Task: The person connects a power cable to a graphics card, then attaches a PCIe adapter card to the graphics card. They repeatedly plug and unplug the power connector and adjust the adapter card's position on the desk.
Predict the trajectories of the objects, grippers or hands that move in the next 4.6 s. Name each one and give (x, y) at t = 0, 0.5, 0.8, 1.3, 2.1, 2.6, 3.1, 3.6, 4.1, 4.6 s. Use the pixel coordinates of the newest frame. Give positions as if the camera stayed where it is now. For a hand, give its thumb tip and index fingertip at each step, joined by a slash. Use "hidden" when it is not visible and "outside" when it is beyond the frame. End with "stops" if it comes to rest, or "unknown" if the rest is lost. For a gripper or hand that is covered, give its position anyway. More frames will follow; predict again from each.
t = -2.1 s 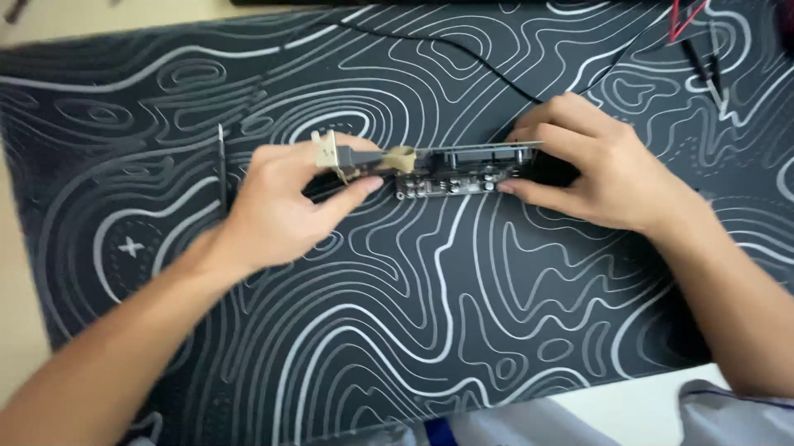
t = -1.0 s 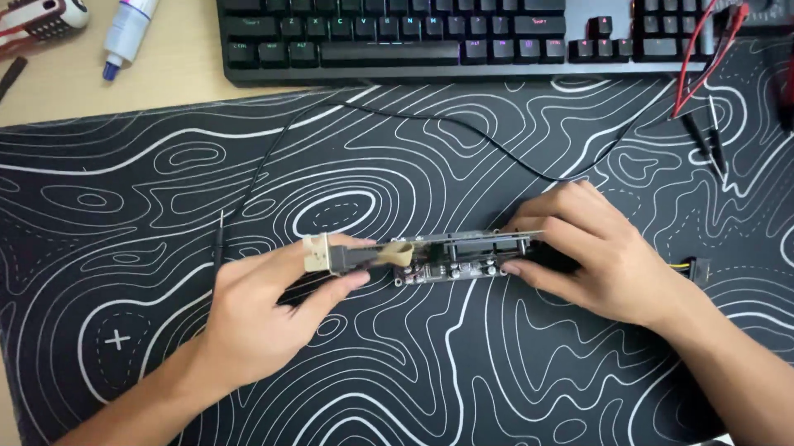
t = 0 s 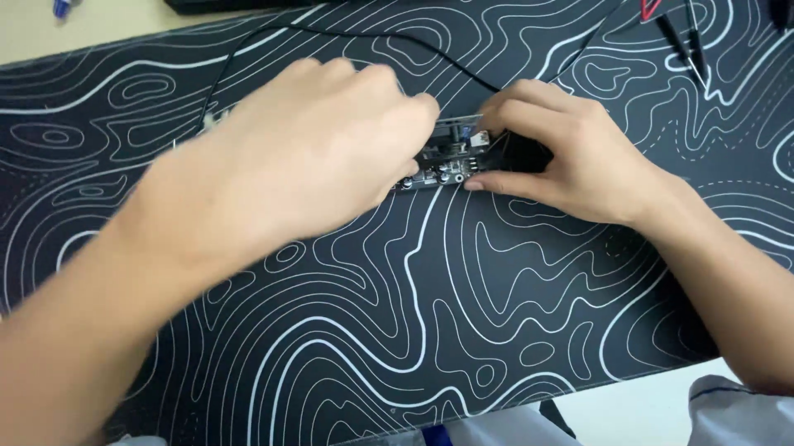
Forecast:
blue graphics card with black fan: (437, 136) (459, 130) (459, 137) (381, 167) (401, 114) (428, 110) (442, 207) (418, 167) (459, 190) (479, 168)
black PCIe riser board: (434, 173) (458, 162) (455, 166) (423, 220) (514, 94) (529, 98) (519, 126) (529, 119) (530, 85) (492, 78)
yellow and black power cable: (502, 149) (629, 179) (647, 180) (536, 197) hidden hidden (518, 14) outside (691, 42) (630, 31)
left hand: (404, 153)/(380, 149) (376, 145)/(398, 156) (373, 143)/(389, 161) (396, 200)/(342, 188) (429, 83)/(427, 57) (453, 106)/(454, 75) (399, 42)/(433, 45) (404, 96)/(500, 59) (536, 279)/(500, 63) (472, 213)/(438, 56)
right hand: (474, 190)/(488, 140) (464, 180)/(474, 142) (470, 189)/(478, 135) (494, 237)/(471, 186) (538, 134)/(517, 47) (511, 132)/(506, 57) (516, 174)/(492, 138) (508, 179)/(506, 107) (578, 153)/(664, 64) (547, 166)/(545, 94)

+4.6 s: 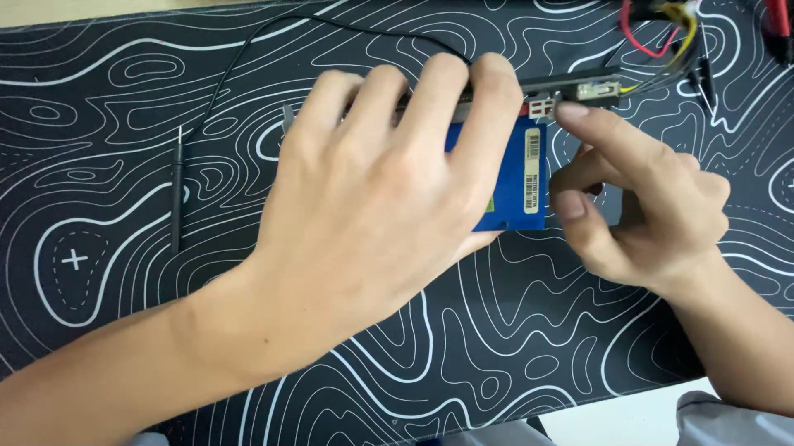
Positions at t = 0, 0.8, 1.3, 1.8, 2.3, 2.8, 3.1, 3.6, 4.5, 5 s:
blue graphics card with black fan: (506, 180) (467, 159) (414, 239) (395, 270) (370, 243) (360, 208) (277, 221) (266, 227) (206, 170) (327, 220)
black PCIe riser board: (527, 90) (503, 66) (462, 157) (436, 216) (414, 210) (389, 186) (393, 174) (384, 204) (326, 159) (386, 200)
yellow and black power cable: (676, 56) (638, 54) (593, 165) (616, 178) (535, 232) (494, 212) (501, 191) (496, 221) (563, 220) (539, 228)
left hand: (488, 224)/(482, 63) (472, 87)/(466, 46) (477, 329)/(395, 180) (459, 369)/(414, 250) (436, 322)/(377, 241) (425, 278)/(342, 215) (443, 236)/(371, 221) (417, 257)/(376, 258) (331, 160)/(350, 166) (325, 231)/(320, 217)
right hand: (570, 182)/(574, 111) (607, 144)/(643, 79) (544, 203)/(560, 155) (540, 261)/(556, 265) (510, 243)/(525, 263) (495, 216)/(486, 238) (505, 185)/(497, 211) (489, 231)/(478, 253) (565, 171)/(524, 189) (546, 214)/(508, 233)

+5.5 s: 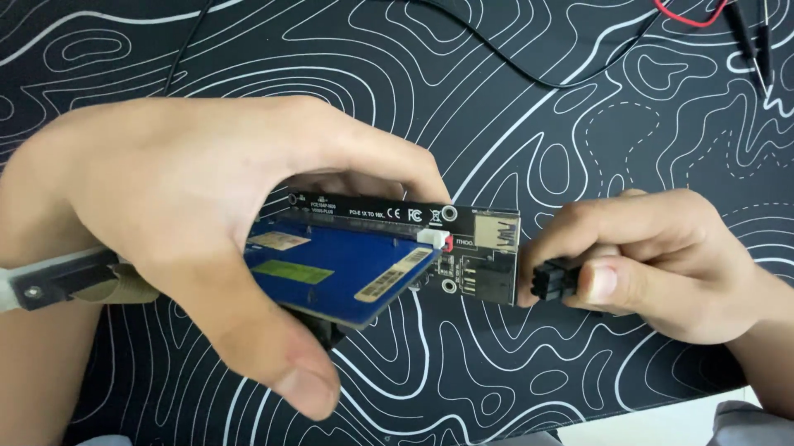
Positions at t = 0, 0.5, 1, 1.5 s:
blue graphics card with black fan: (298, 266) (316, 293) (378, 296) (377, 303)
black PCIe riser board: (403, 225) (415, 235) (498, 178) (400, 180)
yellow and black power cable: (561, 280) (577, 276) (603, 214) (606, 228)
left hand: (236, 230)/(241, 201) (242, 259)/(243, 229) (246, 289)/(246, 250) (258, 292)/(255, 247)
right hand: (580, 278)/(520, 283) (602, 276)/(543, 283) (652, 174)/(582, 167) (578, 244)/(556, 186)

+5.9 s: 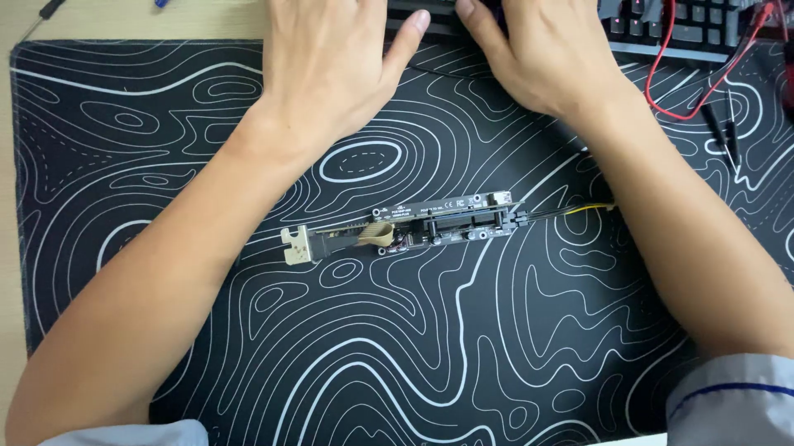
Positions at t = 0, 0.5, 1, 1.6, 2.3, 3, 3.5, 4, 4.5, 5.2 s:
blue graphics card with black fan: (397, 230) (397, 230) (397, 230) (473, 167) (451, 177) (519, 247) (559, 298) (567, 296) (523, 187) (570, 168)
black PCIe riser board: (444, 223) (444, 223) (444, 223) (459, 218) (452, 244) (475, 307) (515, 350) (515, 363) (519, 258) (599, 243)
yellow and black power cable: (571, 211) (571, 211) (571, 211) (591, 220) (561, 258) (597, 270) (605, 280) (579, 255) (555, 233) (615, 327)

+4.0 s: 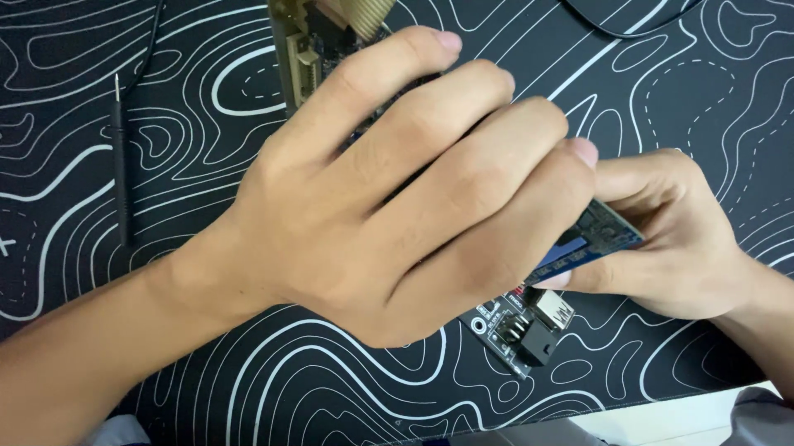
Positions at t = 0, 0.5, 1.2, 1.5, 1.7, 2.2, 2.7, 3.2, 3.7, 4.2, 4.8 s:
blue graphics card with black fan: (577, 242) (529, 96) (598, 63) (625, 64) (634, 62) (644, 53) (571, 46) (468, 171) (434, 170) (462, 171) (448, 179)
black PCIe riser board: (506, 325) (519, 196) (628, 171) (627, 185) (624, 191) (626, 180) (638, 141) (554, 199) (497, 226) (498, 238) (480, 245)
yellow and black power cable: (599, 185) (570, 157) (635, 272) (642, 285) (644, 290) (636, 285) (627, 265) (590, 183) (557, 166) stops
left hand: (535, 188)/(577, 157) (573, 142)/(594, 71) (479, 148)/(528, 68) (483, 182)/(548, 97) (476, 207)/(547, 111) (463, 209)/(535, 111) (482, 155)/(506, 104) (497, 129)/(484, 116) (452, 195)/(452, 151) (447, 211)/(423, 172) (480, 148)/(464, 90)
right hand: (536, 283)/(516, 239) (533, 252)/(523, 166) (566, 211)/(563, 129) (544, 219)/(536, 145) (538, 231)/(525, 151) (548, 222)/(539, 138) (578, 184)/(566, 96) (564, 233)/(530, 136) (524, 261)/(502, 184) (515, 272)/(503, 195) (504, 281)/(482, 168)

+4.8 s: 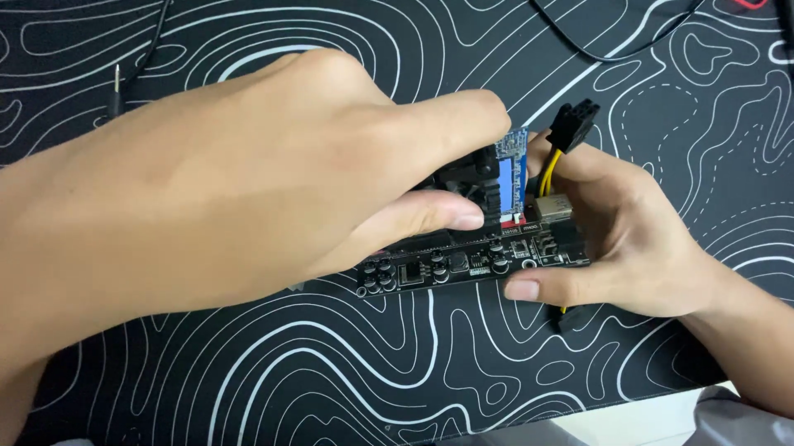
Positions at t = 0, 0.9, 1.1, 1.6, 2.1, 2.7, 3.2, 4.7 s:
blue graphics card with black fan: (440, 192) (438, 163) (442, 162) (472, 135) (472, 138) (479, 140) (474, 138) (421, 113)
black PCIe riser board: (471, 256) (524, 208) (540, 188) (593, 114) (581, 128) (588, 131) (577, 128) (631, 63)
yellow and black power cable: (548, 183) (586, 176) (590, 199) (604, 155) (568, 247) (559, 237) (553, 232) (560, 221)
left hand: (496, 162)/(480, 108) (397, 131)/(384, 39) (389, 121)/(375, 17) (501, 125)/(482, 10) (490, 120)/(471, 10) (494, 131)/(469, 29) (490, 124)/(470, 29) (447, 84)/(437, 24)
right hand: (508, 288)/(486, 181) (572, 199)/(552, 146) (598, 170)/(572, 133) (562, 168)/(553, 141) (562, 172)/(543, 149) (560, 184)/(536, 153) (555, 179)/(533, 150) (604, 137)/(555, 109)

